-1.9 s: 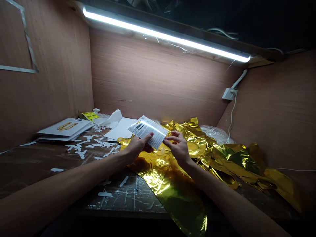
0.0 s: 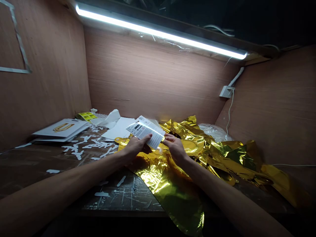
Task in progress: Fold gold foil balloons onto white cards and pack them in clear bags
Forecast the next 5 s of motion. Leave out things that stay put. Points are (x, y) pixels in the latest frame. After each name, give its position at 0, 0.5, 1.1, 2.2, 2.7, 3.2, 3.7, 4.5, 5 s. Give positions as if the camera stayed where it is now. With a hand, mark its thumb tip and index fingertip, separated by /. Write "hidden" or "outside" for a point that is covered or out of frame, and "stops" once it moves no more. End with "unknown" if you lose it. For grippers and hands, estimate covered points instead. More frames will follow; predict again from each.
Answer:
left hand: (154, 134)/(152, 141) (154, 136)/(153, 141) (153, 135)/(152, 139) (151, 134)/(152, 132) (151, 140)/(152, 138) (151, 140)/(152, 145) (150, 139)/(151, 142) stops
right hand: (160, 140)/(159, 140) (159, 141)/(159, 141) (161, 139)/(162, 139) (169, 134)/(168, 131) (162, 144)/(160, 141) (152, 159)/(150, 161) (155, 154)/(153, 157) (156, 153)/(152, 153) (158, 152)/(153, 155)

